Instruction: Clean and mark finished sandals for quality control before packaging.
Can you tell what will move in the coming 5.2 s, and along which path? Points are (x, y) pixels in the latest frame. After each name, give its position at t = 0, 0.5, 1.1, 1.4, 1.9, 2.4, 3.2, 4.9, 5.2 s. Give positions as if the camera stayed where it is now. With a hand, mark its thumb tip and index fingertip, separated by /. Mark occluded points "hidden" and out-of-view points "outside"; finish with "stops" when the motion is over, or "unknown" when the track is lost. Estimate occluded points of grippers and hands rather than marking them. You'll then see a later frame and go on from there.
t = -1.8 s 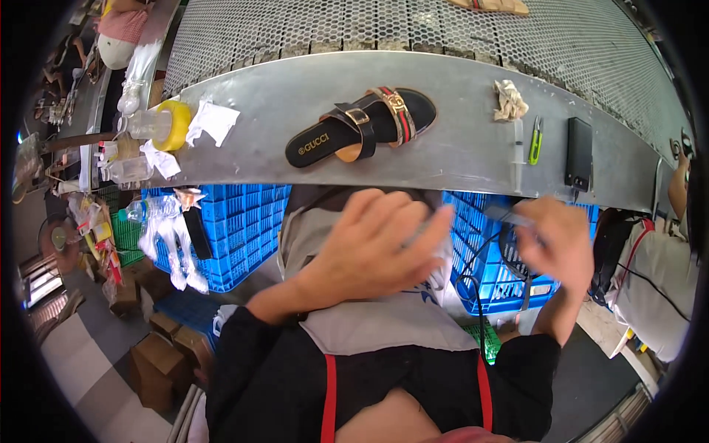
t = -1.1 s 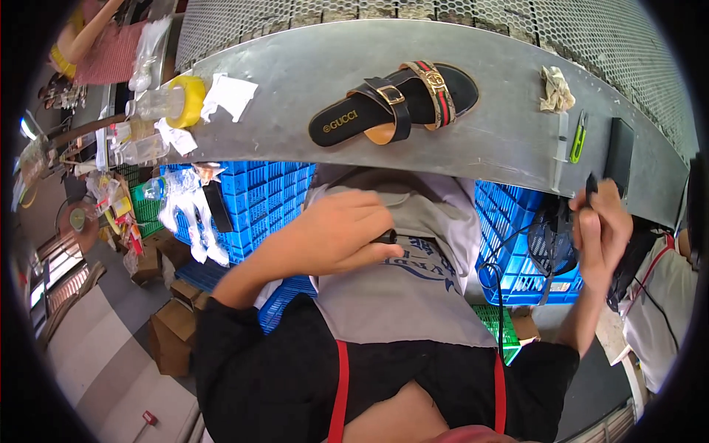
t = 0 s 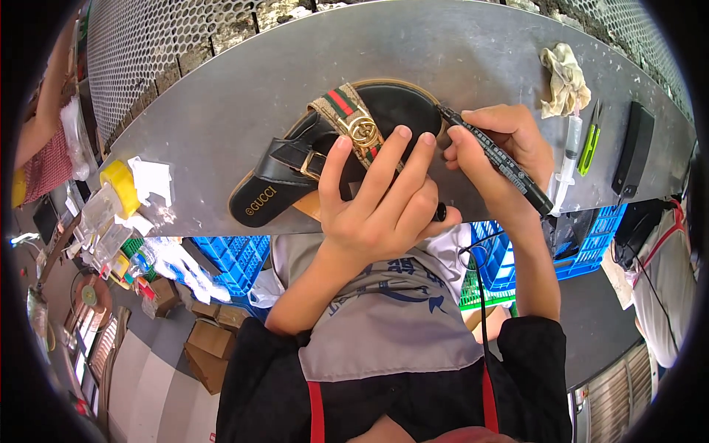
black marker pen: (498, 161) (498, 161) (502, 165) (522, 174) (522, 144) (498, 141) (496, 143) (546, 361) (563, 282)
black marker cap: (440, 212) (438, 211) (440, 207) (440, 199) (435, 212) (432, 171) (433, 170) hidden hidden
left hand: (462, 209)/(417, 185) (462, 208)/(417, 186) (461, 205)/(417, 186) (461, 197)/(419, 182) (446, 214)/(429, 192) (440, 176)/(427, 155) (439, 173)/(425, 156) (507, 359)/(510, 357) (484, 289)/(508, 253)
right hand: (457, 135)/(466, 120) (454, 134)/(463, 120) (457, 136)/(469, 129) (478, 140)/(493, 131) (491, 123)/(491, 102) (464, 119)/(468, 116) (464, 120)/(468, 121) (532, 356)/(510, 326) (577, 282)/(578, 268)

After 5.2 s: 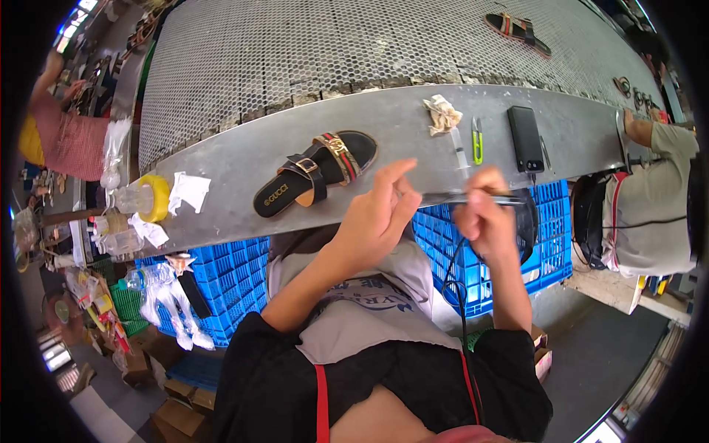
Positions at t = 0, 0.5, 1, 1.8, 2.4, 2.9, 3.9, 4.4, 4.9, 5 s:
white cloth: (188, 192) (188, 192) (186, 192) (241, 258) (243, 258) (312, 284) (375, 204) (375, 206) (384, 204) (387, 206)
small black device with cable: hidden hidden hidden hidden hidden hidden (542, 253) (559, 267) (560, 228) (559, 225)
left hand: (404, 195)/(409, 171) (325, 245)/(329, 239) (203, 204)/(197, 199) (256, 255)/(249, 248) (265, 261)/(251, 261) (333, 285)/(327, 280) (368, 194)/(361, 195) (363, 192)/(355, 193) (372, 185)/(364, 188) (376, 188)/(370, 190)
right hand: (476, 189)/(478, 188) (546, 140)/(547, 131) (546, 131)/(541, 121) (268, 276)/(247, 243) (441, 237)/(429, 228) (508, 272)/(511, 262) (519, 257)/(558, 256) (518, 264)/(543, 235) (550, 246)/(572, 223) (550, 238)/(571, 223)

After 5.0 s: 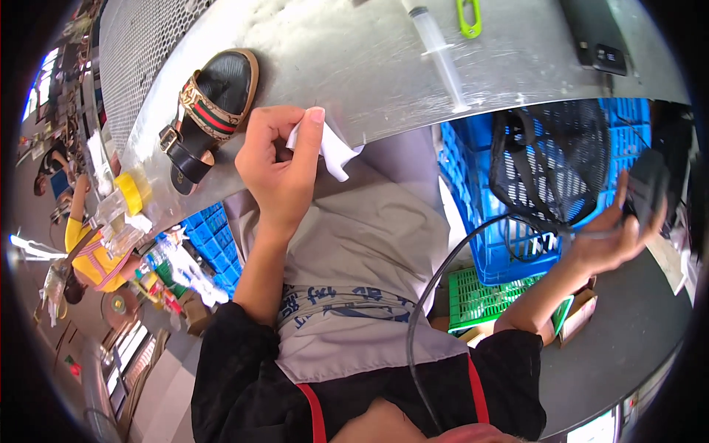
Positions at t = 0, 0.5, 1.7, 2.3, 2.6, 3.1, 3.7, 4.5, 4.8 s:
white cloth: (331, 147) (362, 146) (370, 151) (369, 153) (372, 153) (372, 152) (362, 151) stops
small black device with cable: (646, 188) (596, 132) (625, 46) (615, 48) (610, 53) (611, 71) (581, 185) (565, 189) (585, 180)
black power bank: (595, 33) (595, 33) (595, 33) (595, 33) outside (586, 20) (581, 134) (561, 137) (568, 133)
left hand: (315, 114)/(303, 121) (350, 117)/(339, 120) (368, 120)/(355, 121) (368, 123)/(359, 127) (369, 125)/(358, 126) (368, 125)/(356, 125) (353, 123)/(342, 124) (343, 124)/(333, 123) (341, 124)/(332, 122)
right hand: (631, 211)/(660, 191) (586, 143)/(626, 142) (611, 50)/(653, 71) (597, 68)/(644, 59) (588, 72)/(642, 63) (585, 82)/(643, 82) (562, 195)/(597, 194) (545, 216)/(592, 192) (563, 188)/(607, 183)

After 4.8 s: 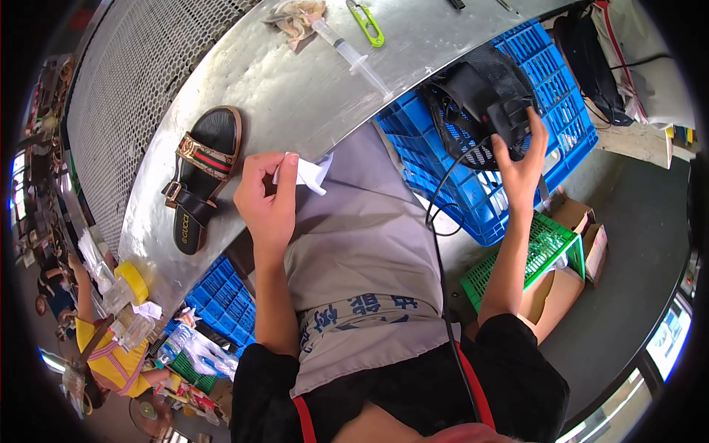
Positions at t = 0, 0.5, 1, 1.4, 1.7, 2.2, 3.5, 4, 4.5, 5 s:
white cloth: (310, 174) (311, 175) (347, 187) (441, 200) (532, 267) (509, 221) (412, 176) (319, 156) (323, 156) (349, 209)
small black device with cable: (511, 120) (513, 78) (529, 75) (538, 87) (517, 82) (518, 83) (499, 98) (498, 101) stops
black power bank: (479, 93) (461, 115) stops
left hand: (290, 159)/(284, 160) (291, 162)/(284, 163) (419, 206)/(414, 204) (489, 238)/(481, 235) (557, 246)/(547, 238) (500, 209)/(497, 205) (399, 188)/(405, 183) (302, 154)/(289, 152) (299, 157)/(291, 148) (344, 239)/(338, 230)
right hand: (497, 137)/(530, 109) (503, 86)/(532, 69) (532, 93)/(546, 69) (550, 100)/(545, 70) (540, 103)/(516, 59) (543, 99)/(510, 65) (519, 128)/(516, 65) (518, 122)/(519, 71) (603, 194)/(608, 179) (462, 318)/(451, 321)

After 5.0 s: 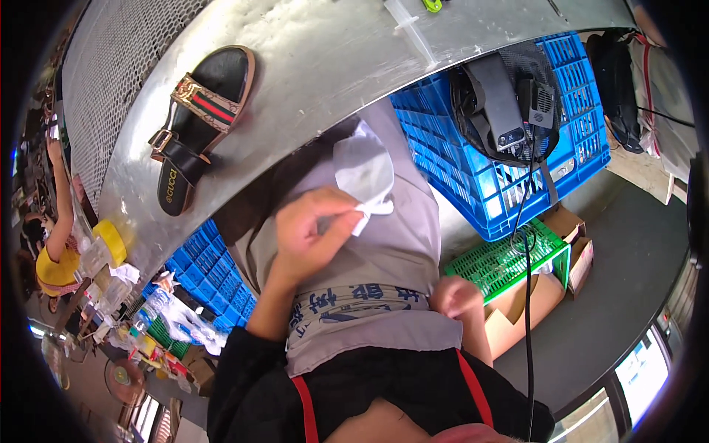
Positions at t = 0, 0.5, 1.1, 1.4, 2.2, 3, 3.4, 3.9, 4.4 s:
white cloth: (366, 183) (350, 175) (336, 166) (315, 193) (277, 243) (286, 133) (273, 219) (260, 230) (296, 224)
left hand: (354, 216)/(350, 206) (323, 212)/(320, 204) (309, 199)/(308, 191) (301, 205)/(301, 197) (254, 201)/(255, 197) (174, 194)/(160, 183) (102, 290)/(98, 293) (223, 222)/(236, 214) (243, 194)/(249, 190)
right hand: (458, 311)/(446, 314) (343, 240)/(339, 208) (325, 214)/(321, 190) (315, 212)/(318, 197) (278, 262)/(273, 243) (261, 109)/(263, 97) (266, 221)/(265, 197) (256, 234)/(251, 222) (312, 184)/(291, 190)

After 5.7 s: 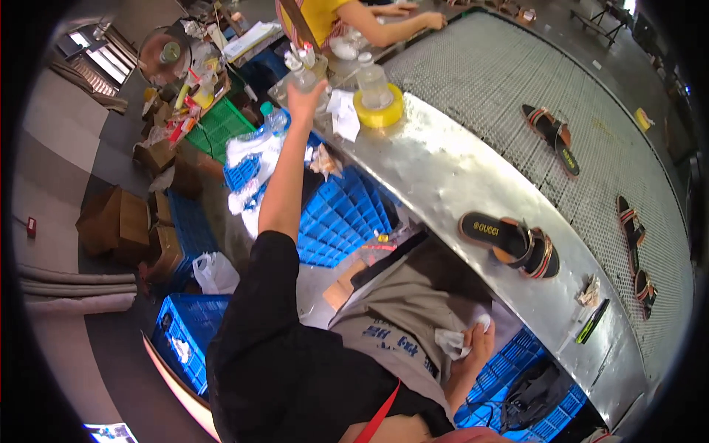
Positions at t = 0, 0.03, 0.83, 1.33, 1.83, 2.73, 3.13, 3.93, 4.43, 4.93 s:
white cloth: (463, 336) (462, 335) (474, 298) (477, 307) (474, 317) (525, 325) (537, 331) (525, 327) (517, 323) (480, 284)
clear plastic bottle with white cap: (305, 82) (306, 79) (370, 208) (435, 309) (430, 316) (578, 286) (597, 292) (582, 297) stops
left hand: (325, 86)/(293, 84) (324, 85)/(293, 83) (366, 234)/(376, 181) (430, 329)/(452, 302) (444, 327)/(446, 312) (564, 319)/(592, 268) (589, 316)/(607, 272) (423, 242)/(412, 236) (361, 213)/(358, 217) (453, 241)/(468, 207)
right hand: (481, 324)/(479, 321) (480, 324)/(477, 322) (473, 299)/(473, 282) (474, 309)/(478, 295) (474, 317)/(475, 305) (538, 319)/(545, 308) (546, 330)/(554, 321) (537, 325)/(543, 314) (529, 320)/(535, 309) (476, 292)/(482, 279)

